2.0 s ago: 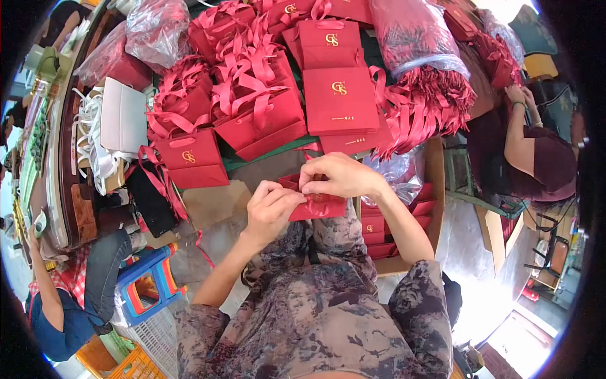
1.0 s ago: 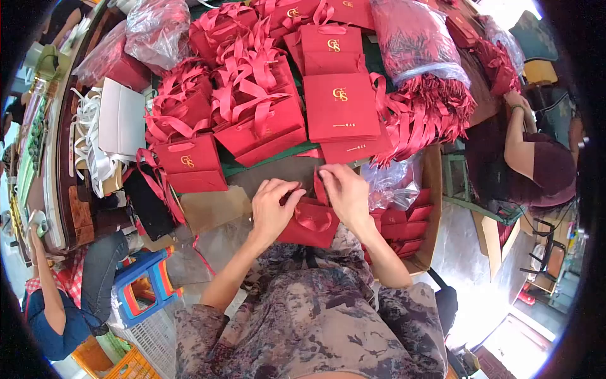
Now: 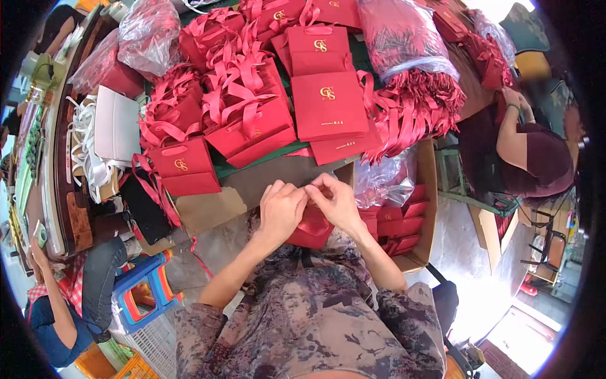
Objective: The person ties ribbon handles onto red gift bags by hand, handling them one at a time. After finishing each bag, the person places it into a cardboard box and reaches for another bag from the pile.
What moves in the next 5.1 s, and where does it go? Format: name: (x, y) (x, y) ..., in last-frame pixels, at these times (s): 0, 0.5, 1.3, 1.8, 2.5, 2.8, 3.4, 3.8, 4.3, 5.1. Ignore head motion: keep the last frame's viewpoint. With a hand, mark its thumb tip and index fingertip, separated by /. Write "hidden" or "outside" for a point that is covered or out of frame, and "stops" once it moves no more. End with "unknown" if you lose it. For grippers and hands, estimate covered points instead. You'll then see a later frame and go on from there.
red gift bag with gold logo: (309, 227) (313, 226) (276, 242) (283, 210) (287, 211) (287, 210) (293, 211) (295, 209) (295, 215) (296, 218)
red satin ribbon: (307, 194) (332, 179) (300, 193) (294, 161) (284, 164) (283, 161) (286, 159) (290, 158) (291, 159) (297, 161)
red satin ribbon: hidden hidden hidden (383, 164) (417, 153) (403, 148) hidden hidden hidden hidden
left hand: (305, 198)/(304, 192) (301, 226)/(295, 197) (265, 243)/(260, 225) (325, 205)/(318, 180) (297, 204)/(295, 195) (293, 198)/(290, 192) (290, 192)/(292, 184) (288, 190)/(293, 185) (288, 189)/(296, 185) (294, 195)/(301, 192)
right hand: (311, 188)/(310, 188) (338, 164)/(338, 168) (370, 176)/(369, 176) (374, 187)/(376, 187) (416, 187)/(419, 184) (402, 179)/(402, 182) (305, 205)/(306, 198) (305, 198)/(305, 195) (310, 193)/(308, 191) (314, 201)/(314, 194)

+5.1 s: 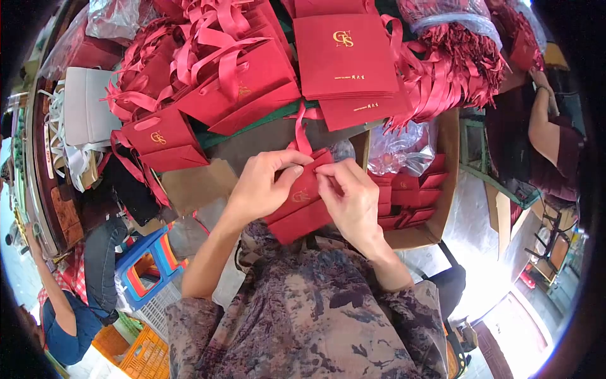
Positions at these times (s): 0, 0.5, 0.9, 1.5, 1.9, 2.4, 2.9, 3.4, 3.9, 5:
red gift bag with gold logo: (299, 199) (301, 197) (303, 200) (305, 199) (305, 189) (267, 186) (267, 186) (266, 187) (271, 194) (272, 202)
red satin ribbon: (301, 127) (300, 131) (304, 142) (300, 147) (290, 136) (268, 133) (268, 133) (272, 131) (272, 129) (277, 129)
red satin ribbon: hidden hidden (329, 205) (333, 186) (322, 181) (317, 191) (303, 193) (287, 168) (311, 168) (320, 169)
left hand: (298, 170)/(306, 165) (309, 180)/(310, 170) (321, 202)/(322, 195) (316, 197)/(309, 193) (304, 179)/(295, 175) (328, 215)/(333, 188) (304, 210)/(304, 198) (254, 190)/(246, 175) (245, 177)/(244, 171) (248, 178)/(255, 174)
right hand: (323, 179)/(323, 170) (317, 187)/(321, 176) (328, 183)/(317, 177) (328, 147)/(331, 148) (336, 198)/(346, 181) (341, 221)/(344, 211) (320, 203)/(315, 199) (275, 182)/(276, 177) (277, 185)/(279, 182) (278, 186)/(282, 185)

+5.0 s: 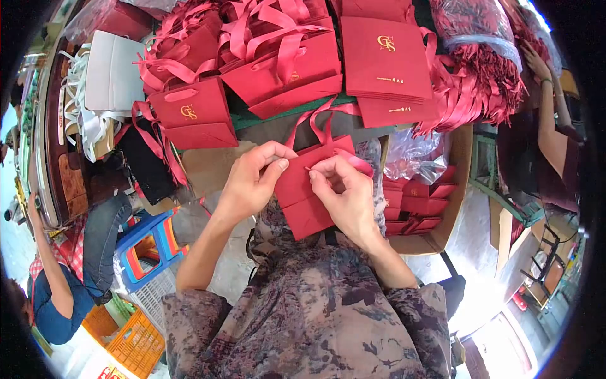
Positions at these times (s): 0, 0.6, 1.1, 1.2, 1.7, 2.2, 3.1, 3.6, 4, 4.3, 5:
red gift bag with gold logo: (305, 189) (305, 183) (308, 178) (311, 183) (315, 187) (313, 171) (328, 175) (334, 176) (331, 176) (328, 180) (333, 177)
red satin ribbon: (317, 118) (319, 118) (320, 114) (320, 115) (325, 115) (326, 114) (334, 121) hidden hidden hidden hidden
red satin ribbon: (356, 162) (355, 158) (360, 150) (362, 153) (366, 158) (357, 153) (349, 193) (348, 191) (347, 137) (341, 136) (334, 146)
left hand: (282, 163)/(289, 160) (289, 169)/(296, 161) (287, 169)/(295, 158) (290, 172)/(297, 162) (299, 174)/(305, 165) (300, 167)/(309, 158) (309, 178)/(316, 172) (311, 176)/(318, 171) (317, 146)/(308, 141) (318, 146)/(314, 139) (331, 148)/(327, 143)
right hand: (313, 174)/(316, 174) (313, 177)/(318, 174) (318, 168)/(323, 166) (324, 173)/(329, 171) (320, 180)/(327, 174) (313, 167)/(318, 166) (326, 165)/(324, 164) (319, 153)/(320, 149) (361, 116)/(366, 112) (343, 136)/(355, 133) (343, 142)/(346, 136)

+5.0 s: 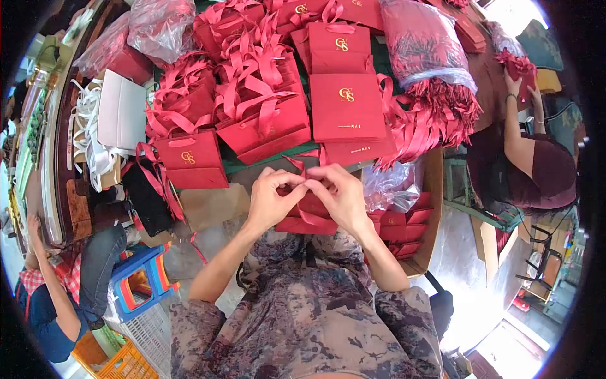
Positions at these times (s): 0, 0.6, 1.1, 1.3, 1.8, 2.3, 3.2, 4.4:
red gift bag with gold logo: (307, 210) (317, 213) (349, 118) (361, 74) (342, 43) (338, 47) stops
red gift bag with gold logo: (347, 105) (347, 105) (347, 105) (347, 105) (347, 105) (347, 105) (347, 105) (322, 189)
red satin ribbon: (306, 185) (347, 154) (367, 66) (369, 38) (344, 18) (336, 22) stops
red satin ribbon: hidden hidden hidden hidden (402, 145) (370, 176) (342, 191) (338, 233)
left hand: (304, 186)/(300, 183) (309, 212)/(308, 190) (322, 100)/(326, 81) (343, 57)/(341, 46) (329, 24)/(308, 14) (380, 146)/(376, 171) (355, 118)/(349, 95) (312, 174)/(319, 162)
right hand: (312, 181)/(314, 175) (362, 127)/(356, 126) (405, 144)/(409, 134) (403, 129)/(407, 120) (403, 163)/(410, 162) (355, 198)/(360, 194) (382, 166)/(379, 156) (336, 181)/(339, 174)

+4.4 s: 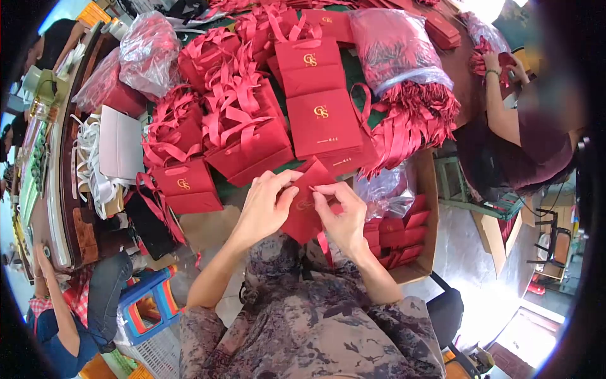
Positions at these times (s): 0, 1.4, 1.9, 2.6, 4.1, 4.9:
red gift bag with gold logo: (305, 202) (303, 226) (294, 234) (290, 217) (277, 220) (282, 214)
red satin ribbon: (324, 242) (318, 251) (311, 263) (303, 214) (292, 198) (296, 184)
left hand: (294, 189)/(299, 177) (310, 230)/(306, 223) (307, 242)/(302, 235) (294, 191)/(287, 189) (263, 209)/(263, 207) (268, 210)/(271, 204)
right hand: (317, 194)/(319, 187) (306, 211)/(302, 210) (310, 231)/(308, 226) (321, 265)/(309, 258) (276, 225)/(279, 222) (274, 223)/(279, 222)

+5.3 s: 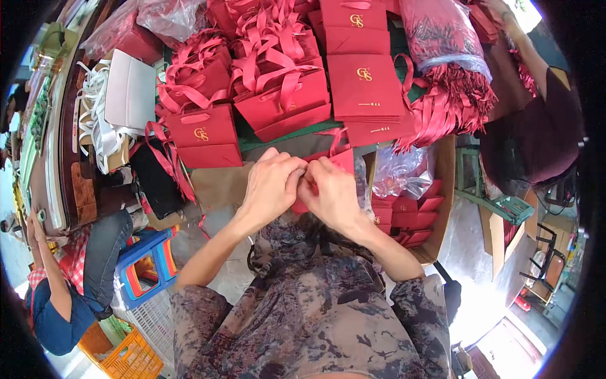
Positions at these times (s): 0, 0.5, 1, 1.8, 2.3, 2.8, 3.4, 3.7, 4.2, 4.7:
red gift bag with gold logo: (320, 176) (318, 174) (319, 188) (322, 186) (324, 190) (325, 189) (339, 197) (312, 210) (313, 186) (300, 184)
red satin ribbon: (336, 142) (330, 149) (344, 147) (317, 153) (330, 141) (332, 154) (373, 135) (352, 154) (329, 145) (320, 140)
red satin ribbon: hidden hidden hidden hidden hidden hidden hidden hidden (416, 135) (397, 156)
left hand: (298, 172)/(302, 167) (291, 177)/(297, 167) (304, 187)/(304, 174) (314, 160)/(308, 148) (314, 152)/(314, 142) (324, 158)/(325, 152) (320, 198)/(321, 157) (293, 207)/(297, 171) (305, 202)/(315, 167) (340, 184)/(337, 157)
right hand: (306, 180)/(312, 177) (300, 182)/(310, 179) (328, 171)/(327, 164) (322, 150)/(323, 149) (331, 150)/(340, 150) (333, 161)/(339, 154) (385, 111)/(381, 114) (414, 128)/(413, 122) (395, 157)/(397, 150) (358, 186)/(359, 179)

